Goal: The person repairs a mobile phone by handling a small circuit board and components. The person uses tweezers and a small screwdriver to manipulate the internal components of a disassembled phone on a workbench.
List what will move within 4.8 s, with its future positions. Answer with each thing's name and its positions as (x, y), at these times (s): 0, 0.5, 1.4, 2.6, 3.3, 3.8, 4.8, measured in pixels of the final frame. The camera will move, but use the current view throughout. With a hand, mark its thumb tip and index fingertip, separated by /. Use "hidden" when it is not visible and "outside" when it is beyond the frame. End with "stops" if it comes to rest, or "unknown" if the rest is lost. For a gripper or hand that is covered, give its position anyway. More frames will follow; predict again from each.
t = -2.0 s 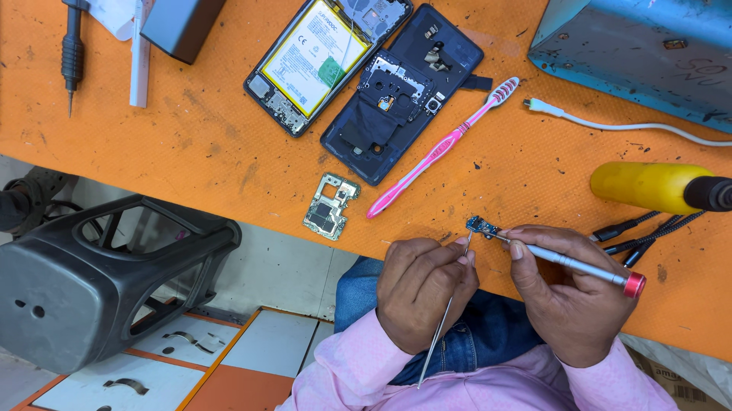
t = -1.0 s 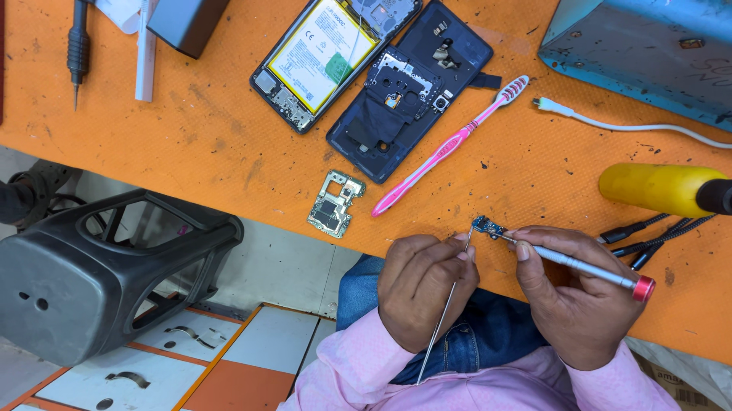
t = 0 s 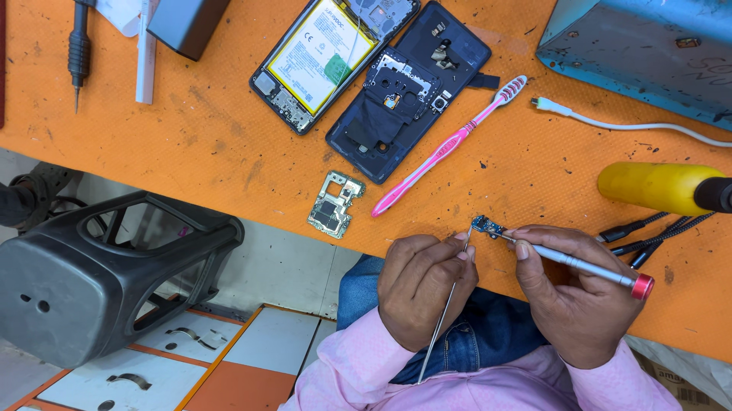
metal tweezers: (446, 308) (451, 312) (442, 308) (441, 305) (447, 292) stops
silver screwdriver with red cap: (575, 261) (573, 262) (572, 262) (556, 259) (583, 234) (581, 236) (580, 239)
left hand: (469, 250)/(461, 263) (472, 254)/(465, 265) (466, 249)/(457, 260) (469, 254)/(460, 257) (480, 236)/(471, 242) stops
right hand: (520, 243)/(528, 233) (517, 243)/(525, 233) (517, 244)/(524, 233) (508, 245)/(513, 235) (528, 220)/(535, 208) stops

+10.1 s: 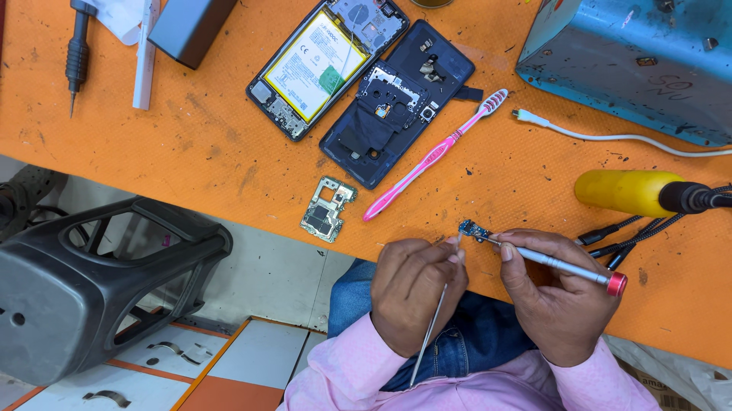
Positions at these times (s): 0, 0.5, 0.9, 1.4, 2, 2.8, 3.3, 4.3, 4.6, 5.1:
metal tweezers: (436, 311) (438, 312) (429, 313) (455, 319) (432, 314) (432, 314) (440, 310) (434, 294) (431, 289) (430, 285)
silver screwdriver with red cap: (557, 264) (558, 264) (558, 265) (554, 264) (557, 267) (578, 276) (571, 276) stops
left hand: (458, 256)/(452, 265) (452, 276)/(454, 258) (443, 281)/(457, 255) (460, 286)/(461, 256) (459, 267)/(461, 253) (464, 278)/(466, 258) (474, 270)/(471, 256) (475, 259)/(474, 241) (474, 261)/(473, 238) (474, 258)/(466, 246)
right hand: (504, 247)/(509, 236) (504, 247)/(510, 237) (505, 248)/(510, 237) (502, 249)/(507, 238) (504, 250)/(510, 239) (526, 253)/(534, 243) (522, 250)/(530, 242) stops

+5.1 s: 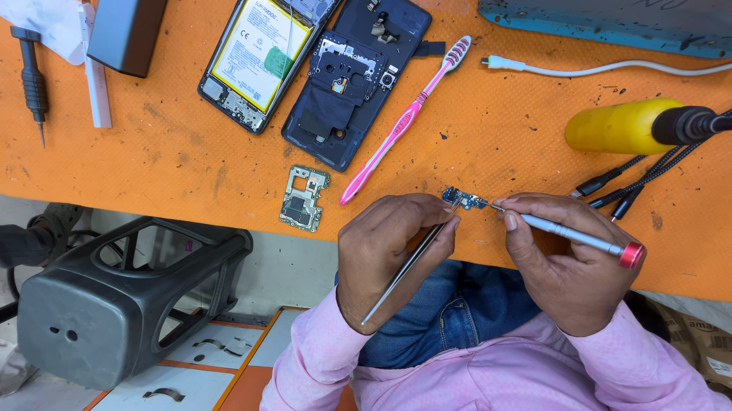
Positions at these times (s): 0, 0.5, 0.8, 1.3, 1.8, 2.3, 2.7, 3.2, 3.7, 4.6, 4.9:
metal tweezers: (409, 263) (397, 264) (412, 273) (427, 259) (405, 265) (404, 261) (407, 259) (422, 255) (405, 258) (425, 270) (420, 268)
silver screwdriver with red cap: (566, 233) (571, 240) (541, 264) (554, 237) (553, 234) (546, 230) (555, 228) (568, 221) (550, 232) (565, 223) (564, 227)
small blue circuit board: (464, 199) (456, 202) (458, 200) (460, 194) (459, 193) (461, 190) (468, 187) (481, 179) (465, 180) (476, 185) (474, 184)
left hand: (453, 227)/(442, 216) (445, 223)/(431, 216) (438, 237)/(445, 208) (432, 229)/(443, 199) (444, 231)/(436, 213) (443, 228)/(439, 214) (447, 224)/(442, 213) (457, 219)/(452, 211) (444, 215)/(433, 212) (457, 222)/(452, 218) (456, 224)/(448, 218)
right hand: (509, 212)/(516, 203) (513, 218)/(522, 215) (494, 235)/(499, 227) (506, 214)/(511, 206) (500, 209)/(509, 200) (495, 206)/(501, 196) (501, 204)/(513, 193) (514, 199)/(523, 187) (502, 197)/(505, 190) (512, 201)/(522, 191) (512, 202)/(523, 192)

